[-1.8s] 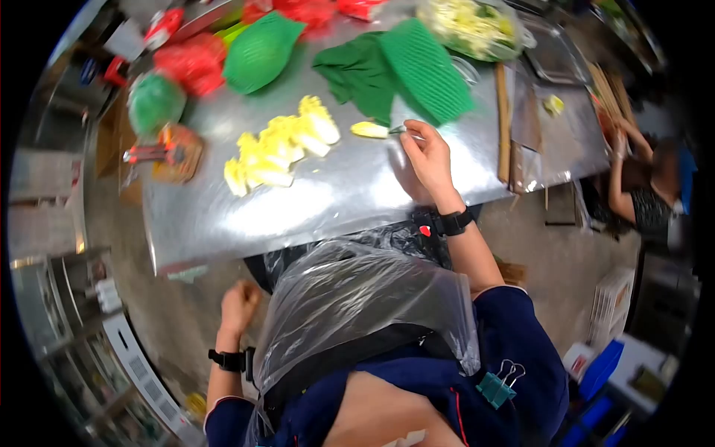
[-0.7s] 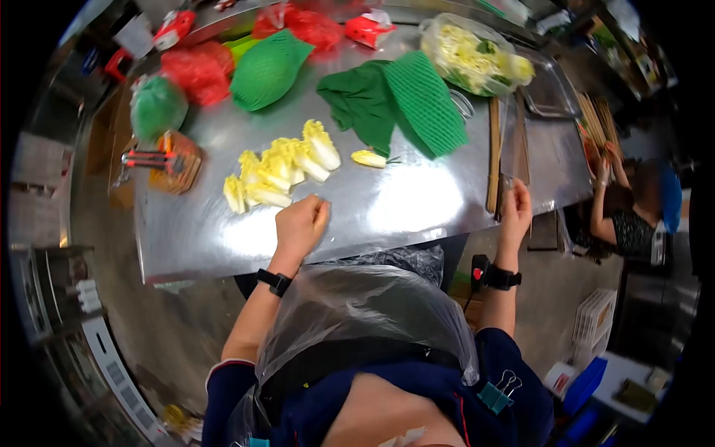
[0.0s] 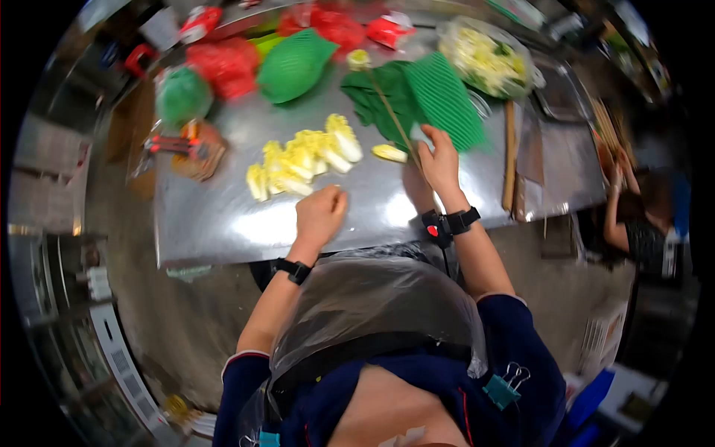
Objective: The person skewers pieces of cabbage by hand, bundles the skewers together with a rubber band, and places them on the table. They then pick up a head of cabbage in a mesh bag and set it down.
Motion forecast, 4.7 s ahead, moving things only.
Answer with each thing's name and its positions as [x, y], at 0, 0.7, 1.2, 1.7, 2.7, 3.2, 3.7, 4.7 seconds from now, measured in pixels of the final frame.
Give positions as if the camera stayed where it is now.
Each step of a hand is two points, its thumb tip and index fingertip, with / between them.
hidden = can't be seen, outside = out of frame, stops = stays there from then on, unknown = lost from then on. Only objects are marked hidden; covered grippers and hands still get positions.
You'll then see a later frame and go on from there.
bundle of bamboo skewers: [509, 154] [509, 154] [509, 154] [514, 156] [302, 174] [306, 192] [303, 177] [217, 205]
single bamboo skewer: hidden [541, 149] [540, 151] [514, 181] [416, 225] [333, 259] [345, 238] hidden
yellow rubber band: hidden hidden hidden hidden [345, 218] [331, 230] [385, 244] [353, 48]
left hand: [344, 194]/[337, 201] [348, 194]/[338, 203] [348, 194]/[340, 202] [348, 193]/[339, 201] [304, 154]/[316, 154] [288, 152]/[304, 163] [282, 151]/[302, 162] [246, 215]/[251, 216]
right hand: [427, 141]/[426, 128] [519, 164]/[523, 159] [533, 173]/[539, 165] [511, 167]/[507, 164] [359, 219]/[346, 199] [344, 228]/[344, 225] [401, 244]/[406, 248] [357, 43]/[352, 41]

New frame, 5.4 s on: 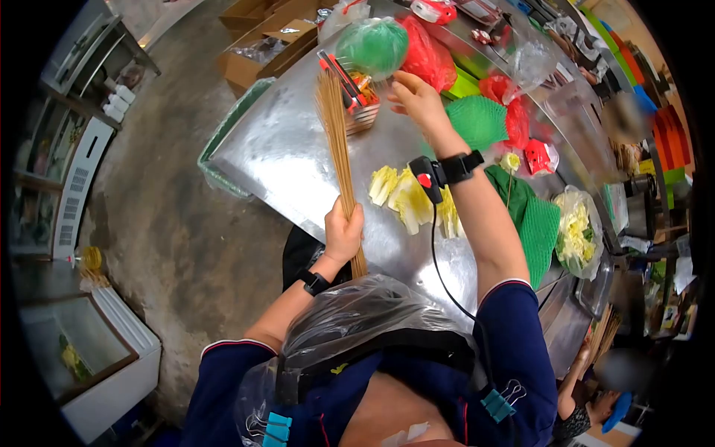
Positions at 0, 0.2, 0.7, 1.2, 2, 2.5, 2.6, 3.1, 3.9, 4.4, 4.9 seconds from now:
bundle of bamboo skewers: [342, 173] [340, 176] [359, 192] [407, 171] [539, 246] [535, 245] [529, 246] [517, 260] stops
single bamboo skewer: [551, 291] [551, 291] [551, 294] [554, 320] hidden hidden hidden hidden hidden hidden hidden
pale yellow cabbage leaf: [449, 214] [449, 214] [449, 214] [449, 214] [449, 214] [449, 214] [449, 214] [449, 214] [449, 214] [444, 213] [424, 197]
left hand: [360, 206]/[360, 209] [354, 207]/[356, 219] [372, 208]/[369, 216] [425, 183]/[417, 198] [483, 273]/[479, 270] [377, 221]/[376, 220] [378, 221]/[376, 220] [378, 220]/[377, 220] [421, 219]/[435, 209] [449, 241]/[445, 230] [433, 227]/[421, 219]
right hand: [395, 82]/[393, 78] [445, 168]/[441, 159] [526, 304]/[532, 303] [526, 325]/[525, 328] [510, 286]/[511, 279] [517, 281]/[520, 279] [511, 277]/[515, 275] [515, 279]/[515, 281] [477, 300]/[475, 289] [472, 294]/[472, 284] [470, 295]/[471, 287]

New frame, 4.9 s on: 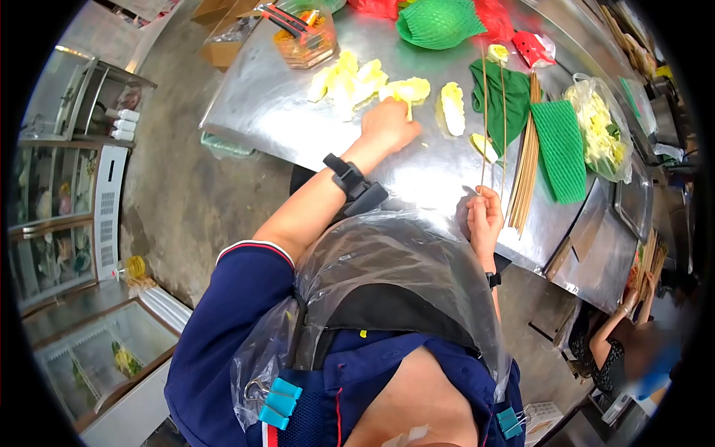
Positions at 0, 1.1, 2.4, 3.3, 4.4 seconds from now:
single bamboo skewer: [485, 121] [413, 156] [412, 160] [424, 158] [461, 148]
pale yellow cabbage leaf: [403, 103] [353, 77] [385, 104] [416, 128] [455, 77]
pale yellow cabbage leaf: [452, 108] [452, 108] [452, 108] [452, 108] [423, 111]
left hand: [414, 126]/[399, 121] [347, 74]/[358, 68] [366, 85]/[376, 79] [406, 110]/[417, 110] [401, 120]/[415, 102]
right hand: [477, 199]/[478, 189] [456, 229]/[454, 212] [444, 224]/[436, 209] [443, 218]/[430, 211] [524, 177]/[527, 168]

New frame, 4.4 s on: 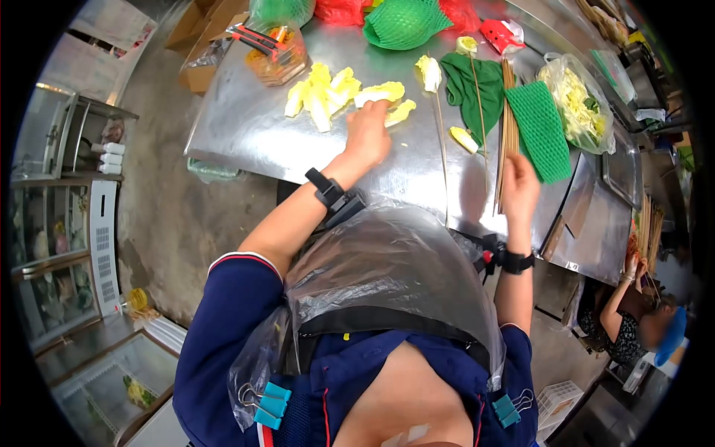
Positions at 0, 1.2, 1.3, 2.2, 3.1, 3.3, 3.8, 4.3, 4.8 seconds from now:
single bamboo skewer: [502, 151] [389, 162] [381, 159] [382, 163] [383, 160] [386, 153] [402, 152] [436, 140] [434, 140]
pale yellow cabbage leaf: [399, 112] [334, 107] [327, 104] [336, 106] [350, 101] [368, 112] [395, 115] [419, 75] [421, 70]
left hand: [378, 123]/[388, 104] [322, 99]/[329, 92] [314, 95]/[321, 89] [325, 95]/[336, 92] [333, 86]/[340, 80] [355, 99]/[362, 94] [385, 103]/[392, 102] [348, 101]/[357, 106] [341, 144]/[340, 147]
right hand: [506, 163]/[508, 153] [451, 234]/[448, 220] [450, 234]/[446, 221] [439, 231]/[430, 224] [434, 231]/[422, 224] [433, 229]/[420, 223] [434, 225]/[421, 219] [465, 197]/[461, 191] [491, 156]/[497, 151]

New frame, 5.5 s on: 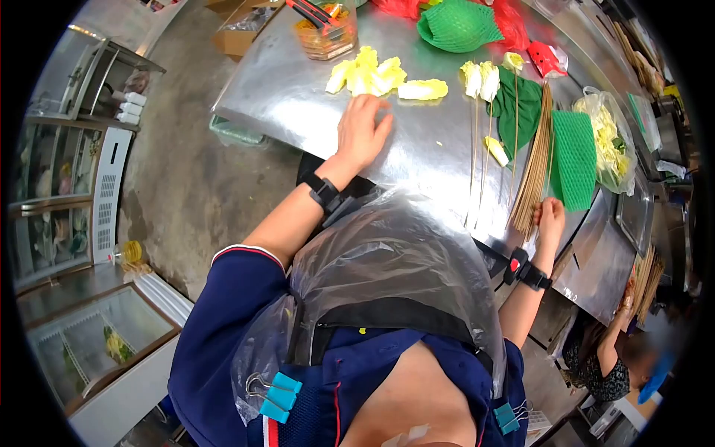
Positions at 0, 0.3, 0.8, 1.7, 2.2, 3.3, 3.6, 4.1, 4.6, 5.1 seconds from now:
single bamboo skewer: hidden [520, 141] [446, 122] [442, 116] [454, 110] [430, 146] [430, 146] [426, 144] [428, 143] [439, 148]
pale yellow cabbage leaf: [359, 80] [357, 78] [354, 75] [358, 58] [356, 35] [380, 49] [386, 58] [393, 76] [405, 85] [432, 102]
left hand: [388, 121]/[385, 107] [362, 86]/[358, 67] [350, 94]/[343, 76] [339, 57]/[337, 49] [347, 47]/[341, 47] [381, 52]/[384, 47] [386, 56]/[391, 54] [373, 52]/[382, 48] [386, 60]/[396, 53] [415, 75]/[428, 69]
right hand: [545, 199]/[544, 196] [515, 219]/[517, 209] [462, 207]/[454, 196] [455, 202]/[449, 193] [464, 208]/[457, 200] [461, 234]/[457, 221] [458, 234]/[449, 222] [457, 233]/[449, 219] [457, 229]/[449, 214] [454, 228]/[448, 212]

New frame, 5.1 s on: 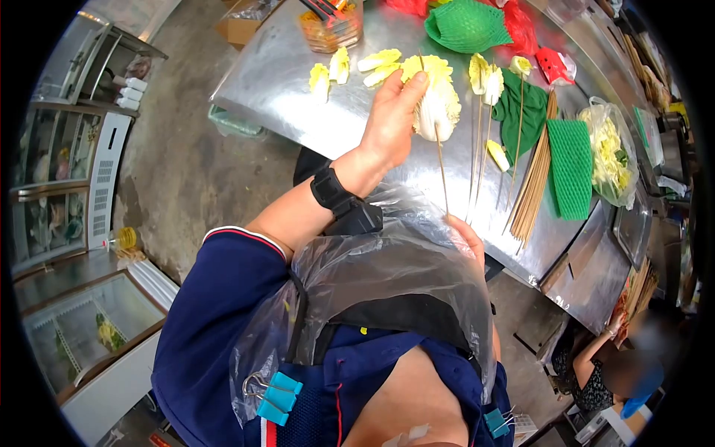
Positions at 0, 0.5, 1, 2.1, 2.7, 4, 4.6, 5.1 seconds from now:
single bamboo skewer: [440, 151] [477, 152] [473, 144] stops
single bamboo skewer: hidden hidden hidden [536, 171] [431, 144] [428, 147] [438, 146] [452, 147]
pale yellow cabbage leaf: [436, 103] [466, 89] [476, 74] stops
pale yellow cabbage leaf: [426, 83] [426, 83] [426, 83] [432, 79] [381, 67] [399, 82] [424, 95] [443, 112]
left hand: [420, 75]/[434, 70] [424, 73]/[429, 73] [388, 128]/[390, 128] [436, 98]/[432, 89] [378, 57]/[389, 55] [386, 63]/[396, 63] [417, 81]/[421, 81] [384, 76]/[375, 71]
right hand: [451, 233]/[445, 216] [484, 228]/[482, 214] [490, 177]/[494, 162] [531, 230]/[534, 216] [462, 232]/[463, 214] [455, 232]/[452, 214] [453, 230]/[451, 211] [463, 224]/[457, 208]

